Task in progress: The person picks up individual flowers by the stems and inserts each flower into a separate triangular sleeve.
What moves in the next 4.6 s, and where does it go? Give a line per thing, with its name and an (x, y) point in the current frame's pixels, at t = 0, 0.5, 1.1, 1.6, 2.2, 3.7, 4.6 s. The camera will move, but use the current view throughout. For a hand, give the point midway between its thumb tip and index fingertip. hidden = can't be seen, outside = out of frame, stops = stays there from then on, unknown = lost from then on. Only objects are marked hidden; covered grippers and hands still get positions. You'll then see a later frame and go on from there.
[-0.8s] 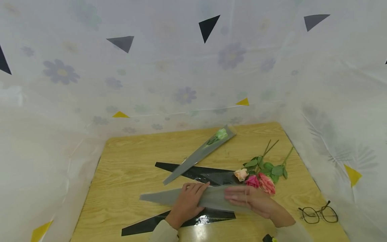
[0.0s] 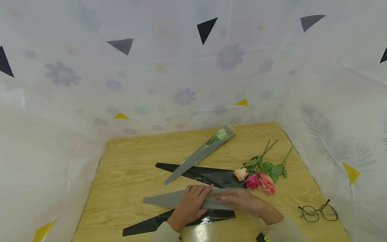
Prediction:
translucent gray triangular sleeve: (206, 199) (206, 200) (206, 199) (201, 198) (194, 195) (187, 196) (175, 189)
magenta rose: (253, 180) (253, 180) (253, 180) (253, 180) (253, 180) (253, 181) (259, 159)
left hand: (213, 198) (213, 200) (213, 198) (203, 196) (197, 194) (192, 194) (180, 186)
right hand: (221, 197) (220, 197) (217, 198) (222, 194) (236, 186) (260, 171) (261, 162)

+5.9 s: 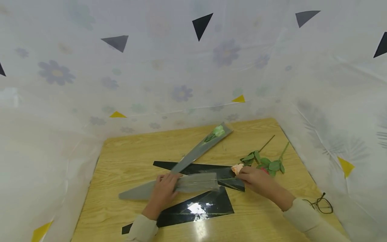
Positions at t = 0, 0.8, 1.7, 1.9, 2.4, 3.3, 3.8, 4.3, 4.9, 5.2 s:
translucent gray triangular sleeve: (178, 186) (186, 187) (183, 186) (183, 186) (183, 187) (184, 189) (189, 191) (191, 191) (195, 191) (195, 192)
magenta rose: (257, 173) (233, 179) (237, 177) (236, 179) (234, 179) (221, 184) (211, 189) stops
left hand: (182, 183) (191, 185) (187, 181) (188, 181) (189, 183) (196, 186) (200, 187) (204, 188) (198, 187) (198, 189)
right hand: (240, 180) (227, 186) (244, 170) (242, 173) (239, 174) (228, 181) (219, 188) (216, 188) (219, 186) (222, 186)

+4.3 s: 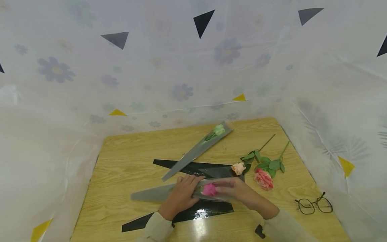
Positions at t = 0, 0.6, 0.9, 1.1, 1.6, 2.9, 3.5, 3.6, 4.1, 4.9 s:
translucent gray triangular sleeve: (191, 190) (195, 189) (195, 190) (196, 192) (197, 192) (200, 191) (202, 191) (203, 191) stops
magenta rose: (209, 190) (210, 189) (211, 190) (212, 191) (212, 191) (211, 189) (215, 190) (215, 190) (218, 191) (224, 189)
left hand: (204, 187) (198, 186) (198, 188) (201, 188) (200, 190) (197, 188) (204, 188) (205, 188) (203, 191) (196, 193)
right hand: (217, 187) (219, 185) (222, 185) (220, 187) (221, 188) (232, 183) (217, 190) (214, 192) (221, 189) (230, 186)

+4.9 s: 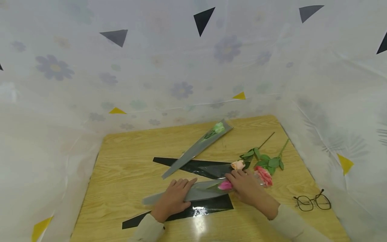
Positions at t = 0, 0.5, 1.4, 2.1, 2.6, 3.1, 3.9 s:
translucent gray triangular sleeve: (205, 190) (197, 185) (202, 190) (202, 191) (204, 190) (200, 180) (201, 182)
magenta rose: (224, 186) (215, 181) (217, 189) (214, 191) (219, 188) (215, 176) (220, 178)
left hand: (196, 190) (196, 185) (200, 190) (199, 190) (191, 189) (189, 182) (194, 183)
right hand: (230, 184) (231, 171) (229, 188) (229, 187) (238, 183) (246, 159) (224, 176)

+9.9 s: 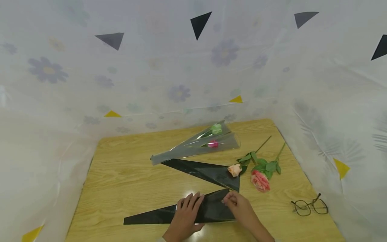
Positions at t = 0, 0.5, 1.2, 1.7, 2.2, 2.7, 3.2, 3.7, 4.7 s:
black triangular sleeve: (189, 210) (190, 206) (190, 206) (196, 210) (196, 211) (198, 209) (196, 209) (196, 209) (194, 206)
left hand: (207, 210) (202, 205) (199, 204) (206, 209) (206, 209) (204, 207) (201, 205) (200, 205) (197, 203)
right hand: (226, 200) (229, 196) (227, 202) (222, 209) (219, 212) (224, 208) (224, 209) (226, 207) (227, 205)

